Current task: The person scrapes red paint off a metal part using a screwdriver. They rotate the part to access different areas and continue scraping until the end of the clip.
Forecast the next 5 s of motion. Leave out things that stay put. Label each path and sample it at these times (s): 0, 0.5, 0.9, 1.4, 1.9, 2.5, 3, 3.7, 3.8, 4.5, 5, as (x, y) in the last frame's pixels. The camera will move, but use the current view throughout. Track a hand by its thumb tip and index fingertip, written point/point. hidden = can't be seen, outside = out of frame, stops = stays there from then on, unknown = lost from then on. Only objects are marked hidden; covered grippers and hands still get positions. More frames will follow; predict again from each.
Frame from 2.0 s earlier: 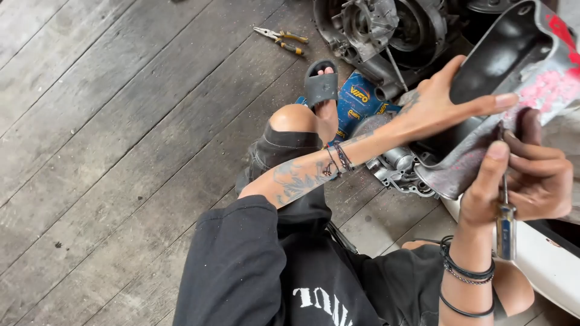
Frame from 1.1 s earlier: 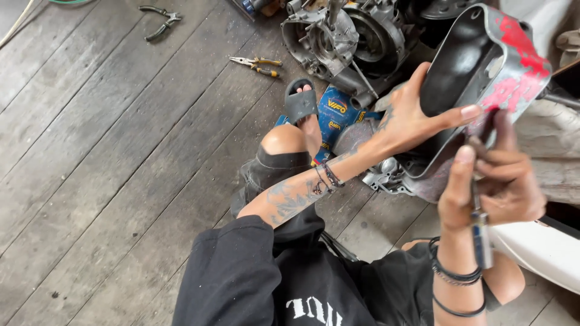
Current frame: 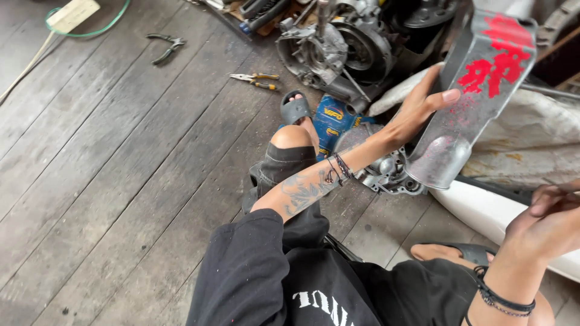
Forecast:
red-painted metal housing: (471, 100) (474, 110) (479, 114) (521, 137) (527, 158) outside (558, 181) (529, 150) (536, 147) (557, 143) outside
blue-handled screwdriver: (516, 213) (526, 209) (485, 191) (504, 211) (515, 229) outside (566, 260) (529, 224) (531, 222) (546, 221) (573, 227)
left hand: (455, 94)/(460, 73) (461, 105)/(448, 79) (475, 114)/(456, 85) (507, 179)/(558, 107) (515, 194)/(567, 112) outside (524, 135)/(532, 117) (557, 151)/(525, 146) (565, 157)/(518, 146) (541, 189)/(531, 92) (563, 180)/outside
right hand: outside/(568, 203) (519, 164)/(517, 153) (462, 179)/(475, 146) (488, 183)/(500, 167) (499, 208)/(505, 194) (558, 245)/(566, 226) (537, 234)/(536, 218) (497, 200)/(537, 172) (503, 199)/(539, 167) (507, 196)/outside (540, 201)/(578, 167)

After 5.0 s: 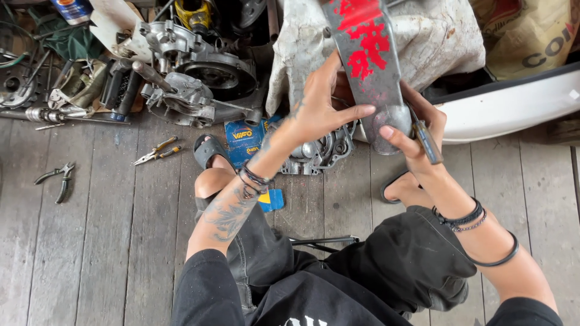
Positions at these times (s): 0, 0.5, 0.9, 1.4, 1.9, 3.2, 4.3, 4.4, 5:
red-painted metal housing: (373, 65) (376, 71) (377, 73) (372, 75) (375, 75) (378, 75) (379, 75) (379, 75) (414, 75)
blue-handled screwdriver: (421, 129) (418, 135) (421, 137) (416, 138) (420, 139) (421, 140) (422, 139) (422, 139) (456, 144)
left hand: (377, 106)/(364, 53) (366, 85)/(347, 92) (362, 97)/(367, 84) (358, 95)/(353, 94) (360, 99)/(357, 95) (355, 98)/(349, 100) (356, 110)/(356, 98) (354, 108)/(357, 99) (338, 67)/(327, 90)
right hand: (384, 128)/(396, 78) (380, 132)/(402, 77) (384, 135)/(401, 79) (376, 136)/(403, 80) (379, 137)/(408, 81) (380, 138)/(411, 82) (383, 137)/(413, 83) (384, 137)/(410, 81) (428, 131)/(434, 99)

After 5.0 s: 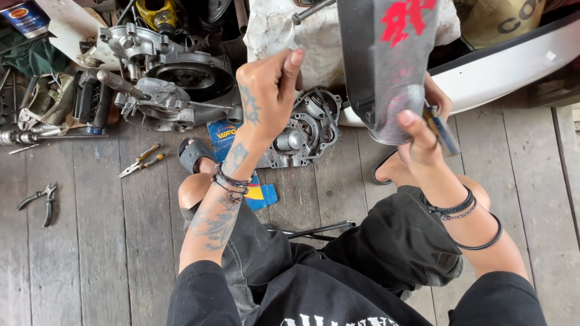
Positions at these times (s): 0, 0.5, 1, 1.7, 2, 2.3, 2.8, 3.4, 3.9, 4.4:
red-painted metal housing: (388, 56) (385, 62) (425, 54) (341, 62) (335, 64) (327, 60) (306, 47) (300, 49) (286, 67) (306, 72)
blue-handled screwdriver: (437, 122) (441, 124) (464, 112) (392, 130) (398, 126) (420, 113) (441, 102) (409, 114) (431, 140) (418, 150)
left hand: (305, 57)/(298, 82) (366, 101)/(353, 31) (323, 63)/(320, 80) (335, 71)/(326, 40) (323, 60)/(322, 45) (313, 48)/(309, 51) (276, 35)/(323, 50) (296, 54)/(259, 22) (233, 56)/(309, 38) (245, 58)/(336, 53)
right hand: (407, 113)/(411, 79) (412, 116)/(414, 87) (438, 105)/(455, 78) (354, 127)/(374, 71) (372, 104)/(363, 68) (393, 79)/(378, 58) (431, 72)/(408, 76) (368, 97)/(379, 97) (420, 117)/(421, 75) (392, 115)/(401, 103)

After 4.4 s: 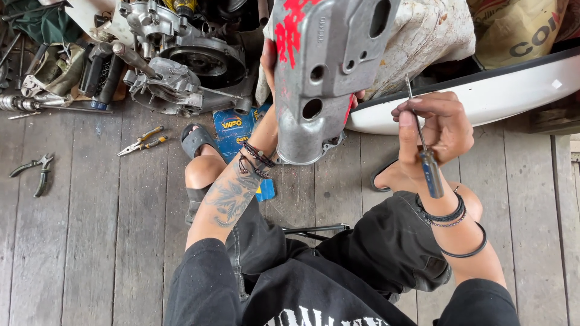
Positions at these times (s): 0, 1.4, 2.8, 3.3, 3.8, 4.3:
red-painted metal housing: (322, 65) (334, 67) (333, 85) stops
blue-handled screwdriver: (424, 149) (357, 135) (379, 115) stops
left hand: (263, 44)/(353, 50) (318, 68)/(319, 33) (324, 67)/(316, 59) (324, 73)/(313, 70) (322, 68)/(315, 74) (323, 70)/(315, 77)
right hand: (403, 113)/(412, 103) (339, 93)/(356, 110) (352, 81)/(365, 99) (347, 84)/(356, 96) stops

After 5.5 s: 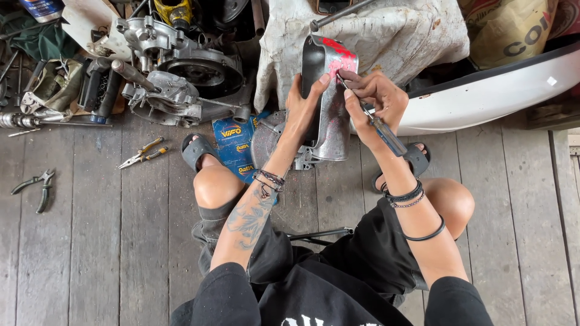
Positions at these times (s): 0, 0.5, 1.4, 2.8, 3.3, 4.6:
red-painted metal housing: (329, 97) (328, 97) (329, 95) (328, 95) (331, 93) (330, 83)
blue-handled screwdriver: (373, 119) (374, 121) (379, 124) (382, 125) (380, 126) (378, 149)
left hand: (323, 79)/(312, 81) (327, 76)/(314, 77) (320, 74)/(312, 79) (321, 75)/(318, 74) (321, 75)/(312, 66) (310, 85)/(319, 61)
right hand: (345, 90)/(354, 101) (344, 91)/(354, 102) (346, 94)/(356, 106) (347, 94)/(358, 105) (349, 94)/(358, 104) (356, 114)/(370, 126)

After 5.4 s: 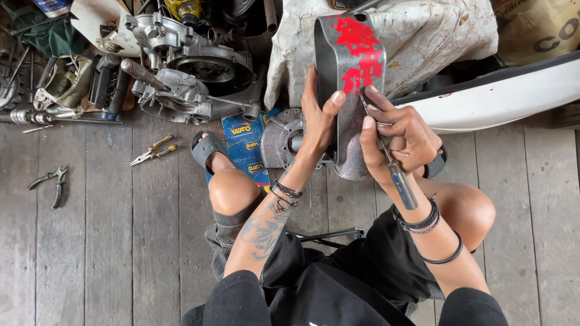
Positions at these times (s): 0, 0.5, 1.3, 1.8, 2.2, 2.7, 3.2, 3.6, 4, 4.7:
red-painted metal housing: (351, 92) (349, 92) (349, 91) (349, 92) (352, 94) (347, 93) (354, 100) (351, 110) (348, 114) (343, 118)
blue-handled screwdriver: (391, 161) (390, 160) (394, 159) (396, 152) (399, 157) (412, 141) (405, 152) (426, 146) (421, 139) (412, 132)
left hand: (344, 93)/(327, 58) (342, 94)/(324, 60) (344, 94)/(323, 60) (342, 92)/(321, 59) (345, 97)/(328, 62) (339, 88)/(320, 61) (353, 89)/(326, 58) (346, 98)/(336, 75) (346, 100)/(323, 82) (345, 98)/(322, 90)
right hand: (368, 115)/(376, 135) (366, 114)/(374, 133) (367, 114)/(376, 131) (367, 109)/(377, 128) (370, 111)/(379, 130) (377, 99)/(390, 114) (366, 114)/(382, 128) (382, 114)/(403, 128) (379, 107)/(395, 124) (369, 105)/(382, 115)

